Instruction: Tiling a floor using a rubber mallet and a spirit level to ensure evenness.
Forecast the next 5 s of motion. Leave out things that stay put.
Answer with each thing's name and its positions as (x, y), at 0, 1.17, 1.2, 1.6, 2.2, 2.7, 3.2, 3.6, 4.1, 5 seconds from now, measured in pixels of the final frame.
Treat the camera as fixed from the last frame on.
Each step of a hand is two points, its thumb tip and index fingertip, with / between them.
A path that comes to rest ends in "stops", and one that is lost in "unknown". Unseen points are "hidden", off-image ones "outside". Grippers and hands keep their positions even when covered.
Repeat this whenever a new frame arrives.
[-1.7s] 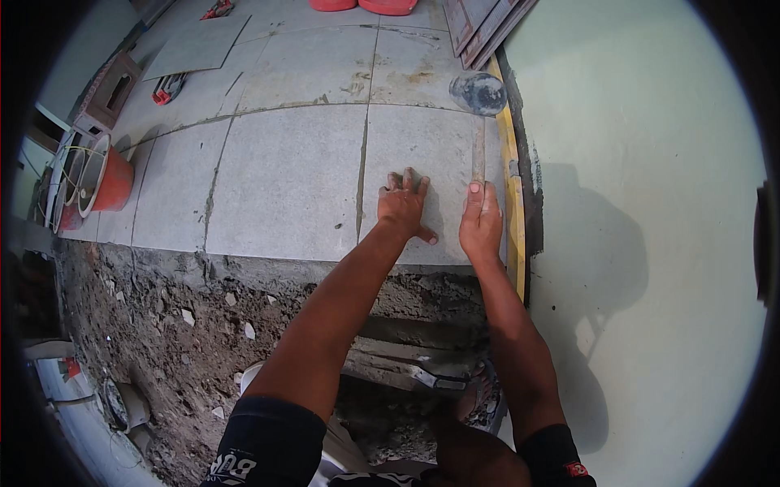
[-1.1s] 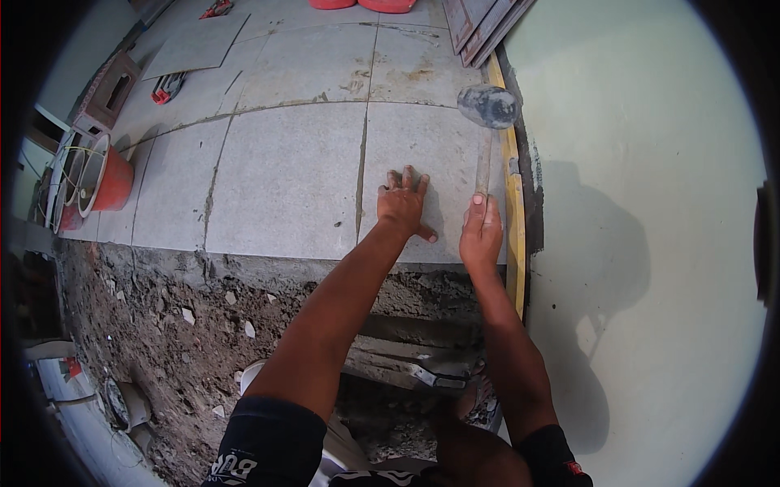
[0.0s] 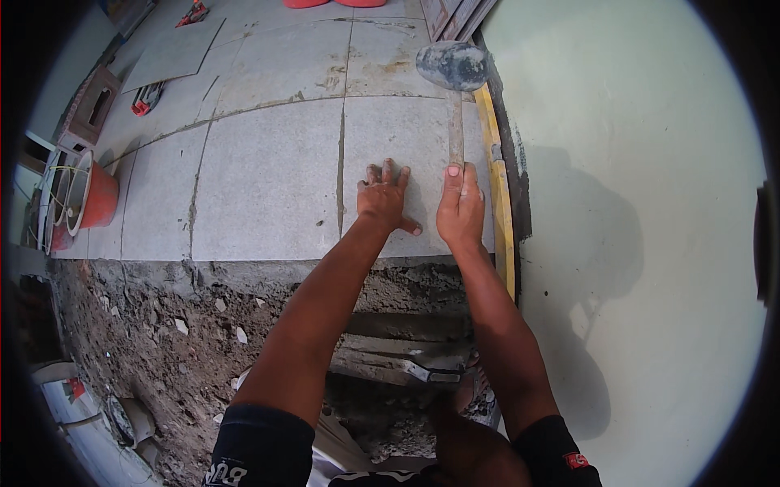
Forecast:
rubber mallet with wooden handle: (456, 116) (442, 197) (441, 198) (441, 196) (449, 185) (430, 146) (443, 201) (363, 234) (339, 231) (313, 213)
right hand: (450, 167)/(449, 176) (450, 238)/(457, 245) (450, 238)/(456, 245) (449, 235)/(456, 240) (459, 219)/(459, 229) (441, 177)/(445, 187) (453, 241)/(445, 259) (396, 274)/(409, 272) (366, 262)/(382, 260) (345, 255)/(361, 254)

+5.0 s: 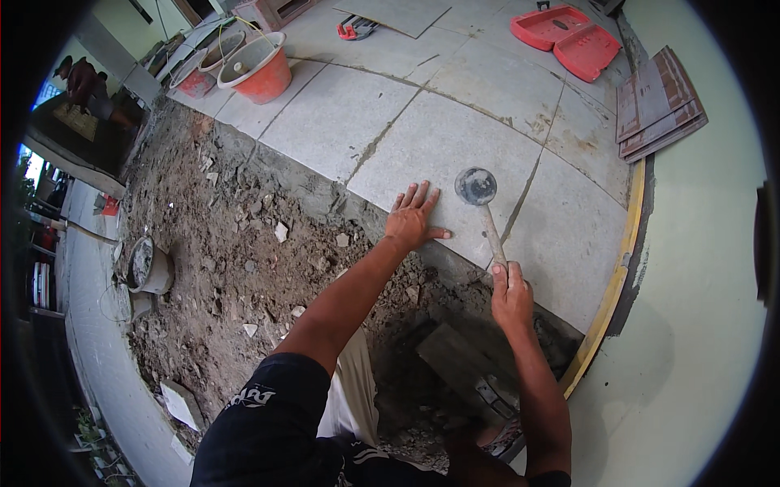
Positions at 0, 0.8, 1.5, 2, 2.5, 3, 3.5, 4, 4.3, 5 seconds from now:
rubber mallet with wooden handle: (489, 222) (490, 213) (468, 223) (493, 245) (500, 230) (491, 162) (503, 132) (486, 134) (479, 134) (499, 148)
left hand: (450, 241)/(436, 190) (444, 237)/(428, 187) (448, 235)/(394, 186) (453, 241)/(429, 185) (455, 239)/(437, 181) (469, 211)/(450, 155) (463, 208)/(443, 152) stops
right hand: (495, 269)/(503, 276) (498, 259)/(505, 264) (472, 259)/(485, 264) (495, 287)/(502, 295) (504, 274)/(510, 280) (497, 191)/(504, 196) (495, 174)/(499, 182) (486, 173)/(487, 183) (480, 173)/(487, 183) (500, 194)/(498, 200)

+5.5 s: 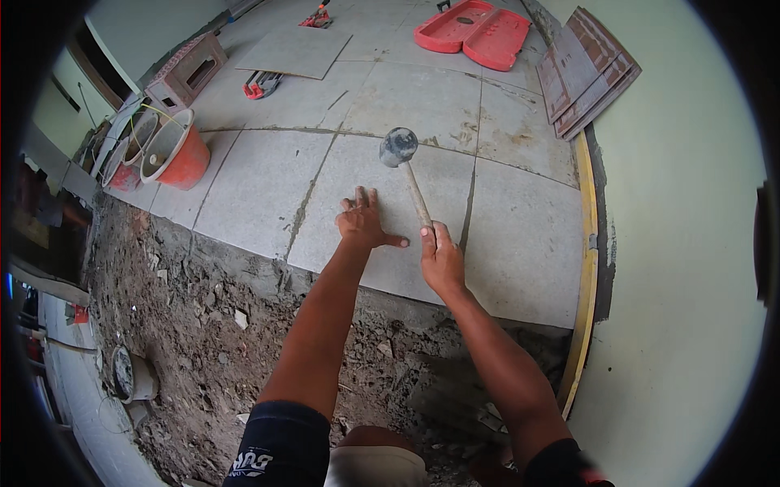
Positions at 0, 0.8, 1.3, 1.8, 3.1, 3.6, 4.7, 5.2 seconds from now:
rubber mallet with wooden handle: (412, 184) (400, 196) (381, 170) (489, 255) (543, 321) (546, 312) (536, 233) (552, 256)
left hand: (403, 249)/(369, 188) (405, 249)/(368, 190) (401, 243)/(371, 188) (404, 244)/(364, 187) (478, 329)/(493, 276) (504, 318)/(504, 266) (511, 294)/(497, 232) unknown
right hand: (423, 232)/(428, 228) (417, 234)/(425, 232) (399, 202)/(408, 198) (512, 301)/(517, 301) (541, 365)/(543, 361) (544, 359)/(542, 355) (537, 281)/(543, 273) (545, 306)/(551, 296)

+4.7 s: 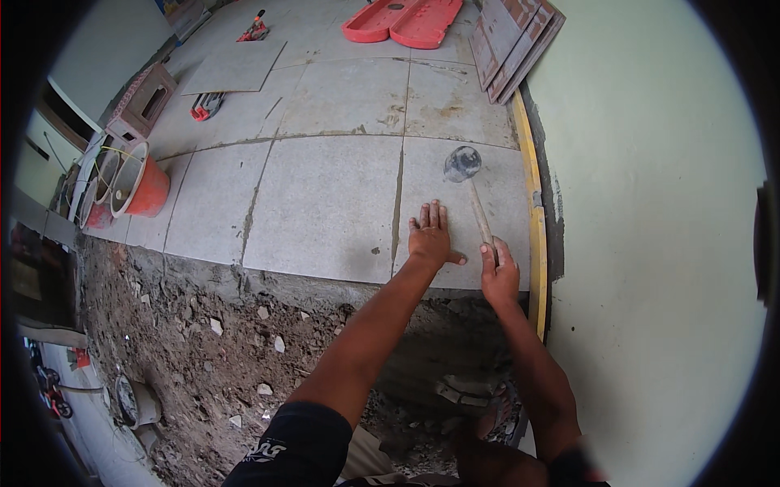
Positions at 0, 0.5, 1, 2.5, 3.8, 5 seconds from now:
rubber mallet with wooden handle: (475, 201) (493, 221) (512, 281) (487, 168) (492, 157) (453, 171)
right hand: (483, 248)/(490, 240) (493, 273)/(500, 261) (505, 330)/(512, 313) (494, 209)/(498, 209) (494, 206)/(506, 192) (475, 217)/(482, 229)

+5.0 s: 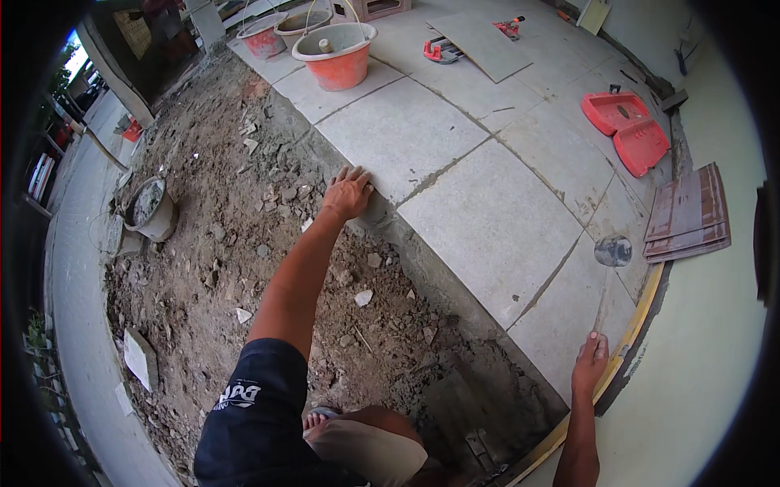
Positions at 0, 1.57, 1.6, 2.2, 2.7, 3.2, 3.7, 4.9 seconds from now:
rubber mallet with wooden handle: (606, 289) (394, 173) (394, 174) (387, 164) (386, 172) (491, 233) (597, 281) (557, 232)
left hand: (372, 188)/(367, 172) (382, 196)/(376, 177) (381, 196)/(375, 178) (386, 200)/(377, 181) (384, 196)/(377, 176) (384, 198)/(377, 177) (390, 198)/(375, 174) unknown
right hand: (594, 331)/(588, 343) (405, 206)/(418, 213) (405, 207)/(418, 214) (397, 197)/(409, 207) (396, 198)/(410, 211) (500, 279)/(505, 299) (588, 317)/(592, 328) (573, 265)/(586, 264)

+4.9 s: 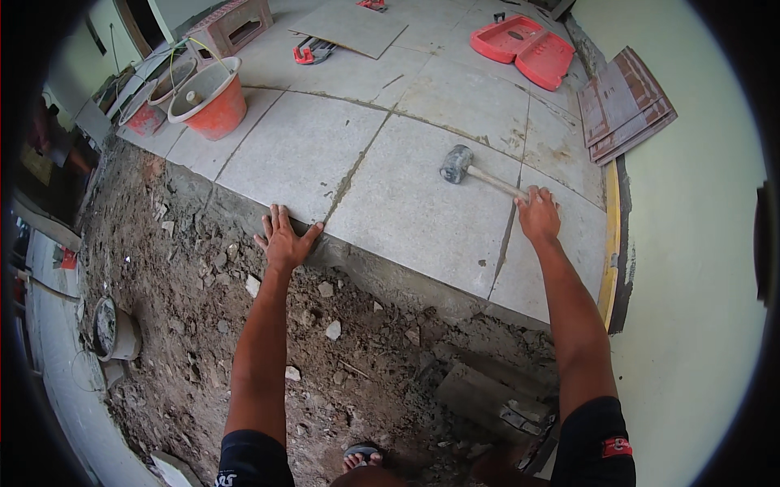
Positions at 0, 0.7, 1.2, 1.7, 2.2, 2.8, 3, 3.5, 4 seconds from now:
long yellow spirit level: (612, 265) (612, 266) (627, 322) (567, 315) (400, 253) (329, 209) stops
right hand: (516, 200)/(530, 194) (611, 299)/(612, 303) (629, 365)/(630, 366) (596, 394)/(598, 385) (477, 289)/(478, 267) (379, 231)/(381, 207) (398, 242)/(403, 211) (521, 214)/(525, 208) (482, 292)/(488, 255)

